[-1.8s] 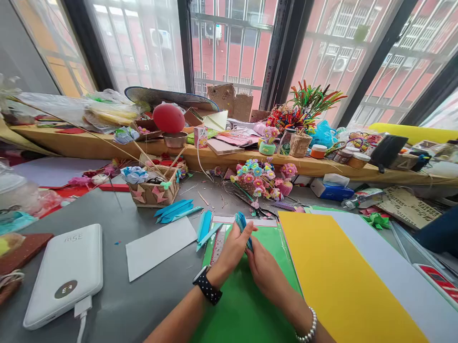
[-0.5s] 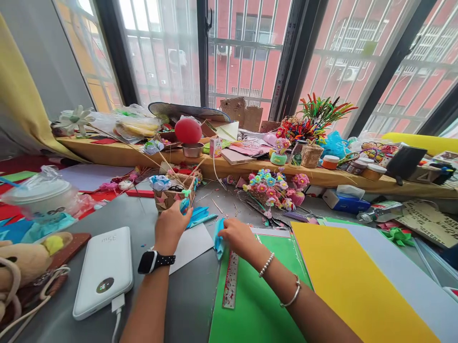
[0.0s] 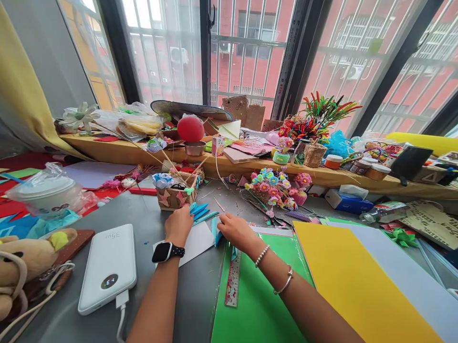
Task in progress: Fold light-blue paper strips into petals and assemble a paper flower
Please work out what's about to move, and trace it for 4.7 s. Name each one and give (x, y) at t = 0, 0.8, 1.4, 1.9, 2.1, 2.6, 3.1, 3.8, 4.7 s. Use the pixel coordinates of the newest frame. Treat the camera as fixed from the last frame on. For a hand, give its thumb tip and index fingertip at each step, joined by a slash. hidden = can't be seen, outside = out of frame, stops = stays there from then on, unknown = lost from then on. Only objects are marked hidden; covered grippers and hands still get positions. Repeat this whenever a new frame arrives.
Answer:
thick bundle of folded blue paper petals: (192, 208) (196, 208) (198, 211) (199, 212) (201, 210) (213, 204) (245, 221) (251, 226) (257, 232)
small stack of folded blue paper petals: (218, 232) (254, 251) (251, 250) (260, 240) (261, 239) (267, 226) stops
folded blue paper petal: (201, 212) (201, 212) (201, 212) (201, 212) (212, 215) (250, 202) (286, 209) hidden hidden
left hand: (191, 215)/(190, 213) (199, 213)/(194, 216) (199, 216)/(196, 219) (201, 220)/(196, 222) (201, 220)/(198, 222) (231, 207)/(230, 206) (265, 223)/(267, 224) (266, 227)/(258, 237) (268, 233)/(263, 244)
right hand: (223, 230)/(222, 232) (261, 242)/(259, 242) (252, 245)/(253, 250) (265, 237)/(264, 240) (264, 236)/(263, 239) (267, 226)/(266, 225) (268, 219)/(271, 223) (269, 220)/(272, 225) (272, 221)/(268, 222)

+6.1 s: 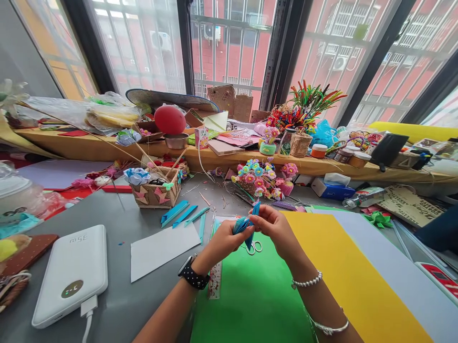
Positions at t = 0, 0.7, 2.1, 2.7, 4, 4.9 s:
thick bundle of folded blue paper petals: (240, 226) (238, 224) (178, 207) (231, 220) (232, 222) (167, 205)
small stack of folded blue paper petals: (253, 225) (254, 215) (248, 215) (246, 218) (249, 215) (250, 215)
folded blue paper petal: (185, 215) (185, 215) (189, 207) (250, 204) hidden hidden
left hand: (256, 228)/(244, 241) (253, 227)/(249, 239) (182, 211)/(179, 217) (242, 218)/(237, 222) (238, 220)/(234, 229) (172, 210)/(169, 213)

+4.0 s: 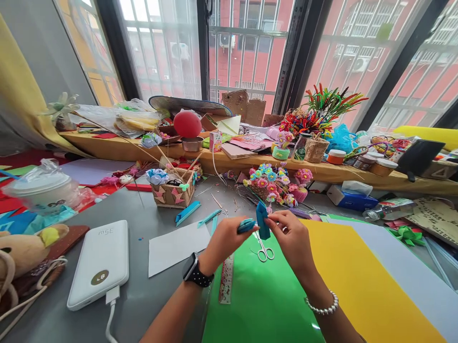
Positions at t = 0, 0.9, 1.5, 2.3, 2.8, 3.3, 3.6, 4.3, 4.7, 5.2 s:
thick bundle of folded blue paper petals: (245, 226) (183, 204) (249, 226) (245, 224) (239, 220) (242, 225) (242, 222) (241, 221) (243, 223) (246, 226)
small stack of folded blue paper petals: (263, 220) (263, 219) (266, 217) (261, 219) (258, 220) (252, 229) (253, 226) (254, 226) (257, 238) (262, 235)
folded blue paper petal: (188, 212) (194, 206) (273, 204) hidden hidden hidden hidden hidden hidden hidden
left hand: (251, 224)/(247, 232) (187, 209)/(184, 212) (257, 224)/(251, 231) (258, 222)/(252, 231) (256, 220)/(254, 222) (251, 230)/(250, 233) (252, 226)/(248, 232) (253, 222)/(246, 232) (261, 228)/(255, 236) (263, 230)/(249, 241)
right hand: (268, 219)/(265, 219) (269, 219)/(265, 221) (270, 213)/(268, 214) (266, 219)/(262, 214) (265, 220)/(260, 220) (257, 228)/(254, 231) (259, 224)/(256, 226) (258, 224)/(254, 223) (259, 228)/(257, 223) (262, 223)/(257, 223)

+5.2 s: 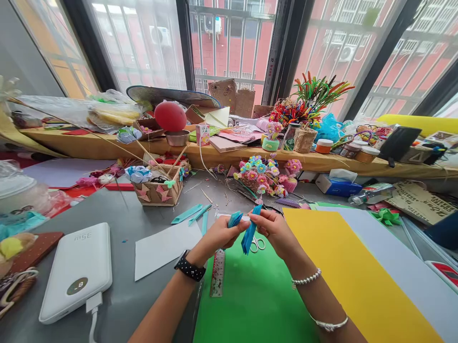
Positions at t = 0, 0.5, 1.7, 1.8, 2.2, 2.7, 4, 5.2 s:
thick bundle of folded blue paper petals: (235, 220) (238, 224) (239, 226) (235, 224) (228, 220) (227, 216) (233, 229) (246, 236)
small stack of folded blue paper petals: (251, 229) (253, 226) (261, 225) (261, 228) (259, 223) (253, 220) (252, 226) (259, 212)
left hand: (251, 224)/(238, 235) (255, 236)/(244, 238) (256, 235)/(245, 242) (253, 233)/(244, 241) (245, 225)/(240, 237) (245, 219)/(249, 217) (242, 206)/(239, 224) (260, 228)/(257, 248)
right hand: (251, 216)/(246, 217) (254, 211)/(254, 219) (258, 213)/(260, 221) (261, 216)/(264, 221) (260, 218)/(264, 220) (260, 217)/(263, 219) (255, 218)/(251, 217) (254, 218)/(251, 220)

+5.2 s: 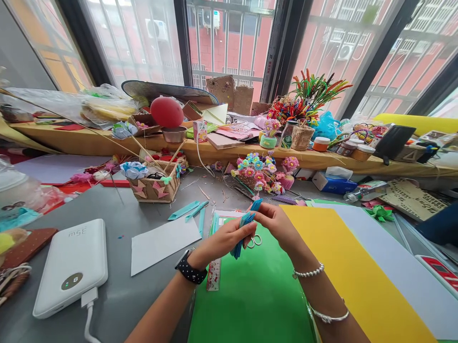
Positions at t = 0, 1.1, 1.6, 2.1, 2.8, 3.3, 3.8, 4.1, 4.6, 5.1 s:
thick bundle of folded blue paper petals: (242, 232) (234, 229) (233, 224) (237, 228) (244, 213) (241, 213) (249, 218) (254, 220) (255, 221) (251, 219)
small stack of folded blue paper petals: (255, 208) (258, 212) (246, 223) (245, 226) hidden hidden hidden hidden hidden hidden
left hand: (256, 224)/(253, 243) (246, 210)/(256, 219) (240, 202)/(238, 213) (244, 206)/(250, 218) (241, 208)/(244, 210) (240, 211)/(242, 204) (249, 222)/(245, 203) (252, 216)/(257, 216) (259, 230)/(260, 235) (258, 230)/(256, 222)
right hand: (250, 214)/(247, 216) (257, 204)/(255, 209) (243, 214)/(247, 215) unknown

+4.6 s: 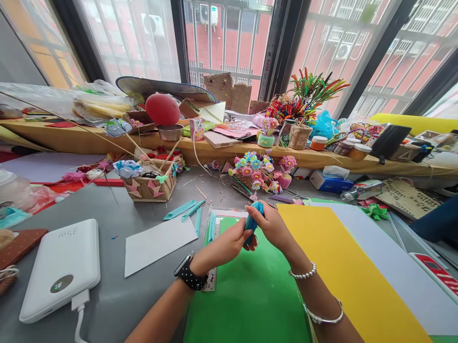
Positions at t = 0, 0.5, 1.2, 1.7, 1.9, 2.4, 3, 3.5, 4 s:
thick bundle of folded blue paper petals: (252, 221) (248, 218) (245, 218) (242, 214) (241, 214) (241, 214) (241, 221) (242, 224) (242, 226)
left hand: (256, 230)/(257, 235) (255, 230)/(253, 221) (250, 226)/(248, 235) (250, 217)/(247, 236) (249, 217)/(248, 234) (247, 220)/(246, 230) (250, 232)/(246, 247) (248, 238)/(244, 247) (249, 232)/(252, 243)
right hand: (247, 207)/(256, 217) (242, 208)/(248, 219) (238, 210)/(243, 221) (241, 216)/(239, 196) (239, 217)/(236, 196) (236, 218)/(236, 199) (236, 221)/(235, 205) (248, 213)/(236, 201) (246, 211)/(236, 200)

